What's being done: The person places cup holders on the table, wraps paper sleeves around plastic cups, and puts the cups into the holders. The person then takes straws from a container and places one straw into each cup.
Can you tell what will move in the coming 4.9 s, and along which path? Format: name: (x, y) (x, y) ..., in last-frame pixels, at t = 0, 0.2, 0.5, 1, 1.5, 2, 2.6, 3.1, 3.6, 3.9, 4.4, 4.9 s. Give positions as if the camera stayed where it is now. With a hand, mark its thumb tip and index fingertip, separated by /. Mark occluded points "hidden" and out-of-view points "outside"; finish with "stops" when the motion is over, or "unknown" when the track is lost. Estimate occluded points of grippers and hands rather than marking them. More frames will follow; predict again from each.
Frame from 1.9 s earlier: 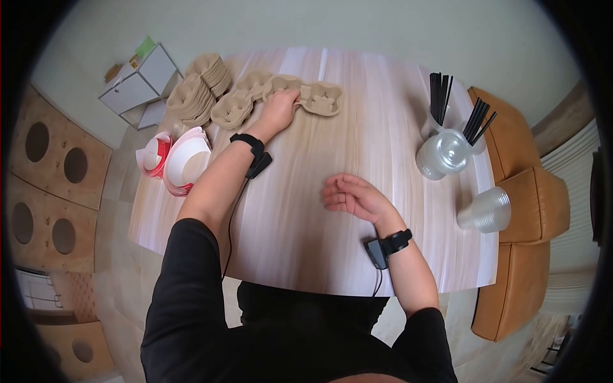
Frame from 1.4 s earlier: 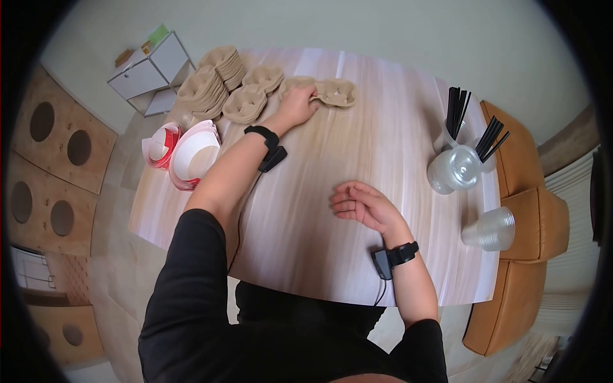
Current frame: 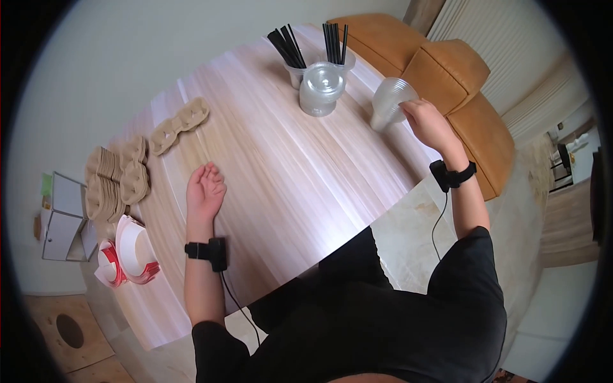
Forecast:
clear plastic cup: (393, 99) (393, 98) (386, 63) (237, 194) (237, 181) (233, 178) (236, 168) (240, 170) (239, 173) (239, 173) (244, 185) (244, 188)
clear plastic lid: (325, 80) (325, 80) (325, 80) (325, 80) (323, 77) (318, 80) (244, 158) (243, 163) (239, 164) (234, 167) (238, 166) (235, 172)
red and white paper sleeve: hidden hidden hidden hidden hidden hidden hidden hidden hidden hidden (117, 263) (122, 244)
left hand: (204, 167)/(210, 165) (208, 167)/(212, 169) (211, 167)/(212, 177) (219, 180)/(246, 166) (216, 163)/(243, 163) (216, 168)/(230, 156) (224, 166)/(227, 153) (219, 168)/(228, 157) (216, 167)/(227, 158) (212, 162)/(211, 147) (164, 200)/(160, 194) (128, 266)/(124, 270)
right hand: (406, 115)/(403, 109) (407, 111)/(403, 108) (402, 83)/(401, 82) (252, 187)/(251, 185) (327, 96)/(327, 91) (304, 91)/(314, 87) (254, 153)/(256, 156) (255, 153)/(256, 156) (246, 188)/(236, 152) (248, 186)/(238, 162) (247, 177)/(232, 174) (248, 181)/(233, 176)

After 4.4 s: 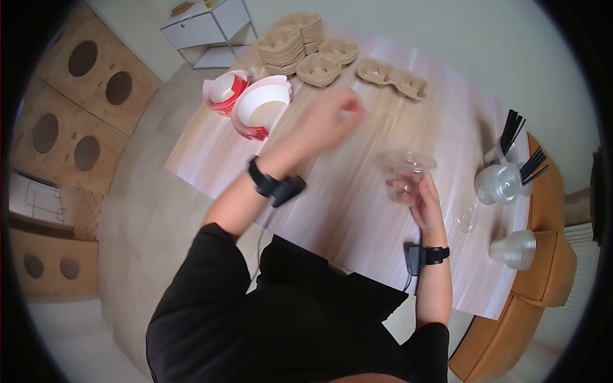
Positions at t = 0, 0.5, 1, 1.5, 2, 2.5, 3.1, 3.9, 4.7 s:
clear plastic cup: (409, 180) (405, 182) (402, 174) (409, 174) (412, 172) (398, 162) (399, 165) (400, 165) (406, 167)
clear plastic lid: (415, 162) (409, 164) (403, 169) (415, 159) (419, 154) (404, 144) (406, 148) (407, 148) (414, 152)
red and white paper sleeve: (257, 99) (259, 92) (303, 82) (402, 151) (413, 167) (401, 167) (401, 170) (403, 171) (408, 173)
left hand: (359, 116)/(358, 107) (242, 109)/(233, 107) (285, 87)/(276, 88) (383, 154)/(377, 159) (382, 147)/(393, 147) (392, 156)/(387, 131) (398, 165)/(384, 130) (399, 167)/(388, 132) (403, 174)/(396, 131)
right hand: (424, 181)/(408, 163) (419, 183)/(406, 163) (411, 195)/(406, 160) (414, 186)/(419, 155) (427, 178)/(412, 166) (422, 172)/(420, 157) (404, 177)/(417, 162) (407, 175)/(420, 166) (408, 178)/(422, 171)

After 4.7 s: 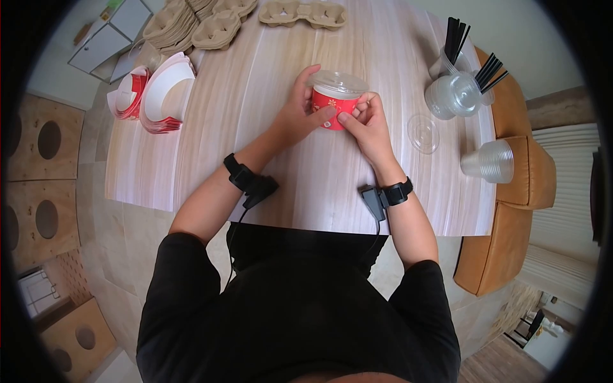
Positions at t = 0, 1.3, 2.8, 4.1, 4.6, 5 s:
clear plastic cup: (335, 101) (345, 107) (315, 95) (316, 96) (321, 105) (324, 108)
clear plastic lid: (338, 82) (352, 90) (319, 75) (319, 75) (323, 96) (329, 103)
red and white paper sleeve: (334, 109) (342, 117) (315, 103) (315, 104) (318, 119) (317, 121)
black straw: hidden hidden (469, 38) (488, 34) (383, 69) (385, 73)
left hand: (332, 110)/(311, 65) (332, 119)/(317, 74) (319, 101)/(296, 62) (321, 104)/(297, 60) (327, 128)/(325, 77) (327, 135)/(336, 91)
right hand: (341, 114)/(356, 101) (346, 109)/(361, 87) (447, 51)/(465, 33) (505, 21)/(514, 18) (441, 37)/(451, 39) (438, 35)/(445, 34)

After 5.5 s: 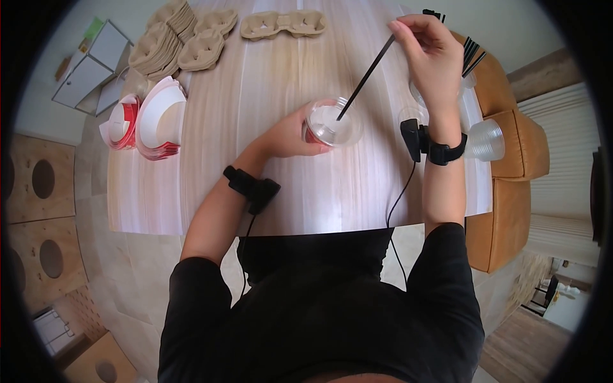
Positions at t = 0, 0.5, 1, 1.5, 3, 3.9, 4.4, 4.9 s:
clear plastic cup: (329, 124) (323, 119) (317, 101) (283, 28) (262, 20) stops
clear plastic lid: (335, 121) (324, 98) (321, 82) (287, 15) (262, 10) stops
red and white paper sleeve: (321, 133) (322, 128) (314, 109) (281, 33) (261, 25) stops
black straw: (367, 76) (332, 74) (338, 65) outside (269, 0) stops
clear plastic cup: hidden hidden hidden hidden (493, 140) (495, 144) (499, 139) (407, 137)
left hand: (328, 149)/(335, 105) (313, 128)/(320, 92) (292, 93)/(313, 87) (257, 81)/(263, 86) (264, 82)/(264, 92) (264, 82)/(268, 84) (265, 83)/(270, 85) (303, 101)/(325, 96)
right hand: (394, 25)/(399, 22) (357, 56)/(362, 38) (318, 110)/(321, 78) (283, 30)/(294, 6) (333, 78)/(333, 48) (493, 156)/(492, 149) (504, 149)/(506, 145) (419, 140)/(419, 141)

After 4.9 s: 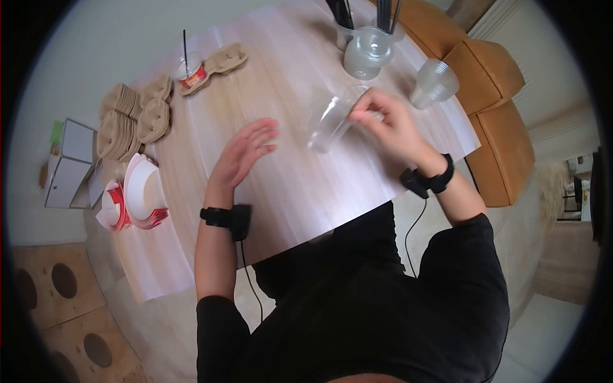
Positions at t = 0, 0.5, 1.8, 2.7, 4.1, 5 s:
clear plastic lid: (362, 103) (362, 99) (276, 128) (274, 135) (270, 138) (271, 149)
clear plastic cup: (332, 119) (256, 136) (267, 131) (268, 141) (272, 156) (271, 156)
red and white paper sleeve: (138, 190) (138, 190) (138, 190) (138, 190) (136, 189) (130, 174)
left hand: (241, 130)/(263, 116) (235, 123)/(269, 125) (255, 129)/(261, 118) (244, 124)/(257, 120) (137, 210)/(130, 214) (128, 195)/(130, 208)
right hand: (354, 115)/(356, 115) (348, 119)/(349, 93) (285, 117)/(293, 121) (278, 164)/(262, 117) (289, 151)/(262, 136) (295, 169)/(260, 141)

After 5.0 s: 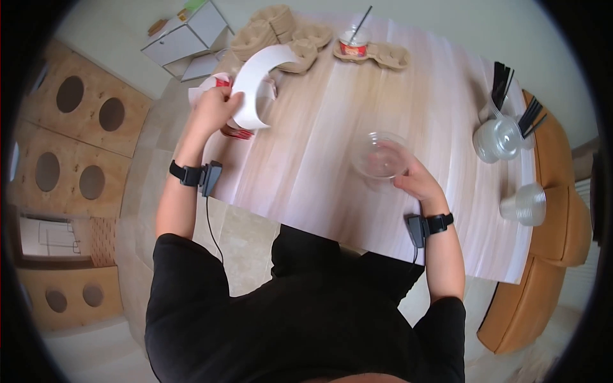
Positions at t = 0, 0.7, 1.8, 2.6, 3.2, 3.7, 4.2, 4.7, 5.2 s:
clear plastic lid: (379, 154) (394, 138) (386, 116) (392, 121) (394, 117) (389, 115) (393, 115) (397, 115) (398, 113)
clear plastic cup: (382, 160) (392, 153) (385, 134) (391, 138) (393, 135) (388, 132) (391, 133) (395, 134) (397, 132)
red and white paper sleeve: (250, 79) (385, 140) (385, 139) (391, 144) (391, 141) (386, 138) (390, 139) (394, 141) (396, 139)
left hand: (238, 93)/(229, 104) (357, 143)/(367, 145) (379, 131)/(373, 107) (386, 144)/(374, 106) (386, 143)/(368, 105) (386, 141)/(368, 103) (388, 142)/(370, 104) (387, 143)/(375, 126) (389, 143)/(378, 133)
right hand: (389, 184)/(379, 141) (404, 163)/(390, 145) (396, 149)/(406, 122) (399, 145)/(411, 126) (400, 143)/(412, 126) (396, 145)/(405, 127) (399, 141)/(408, 127) (405, 141)/(415, 128) (401, 141)/(417, 128)

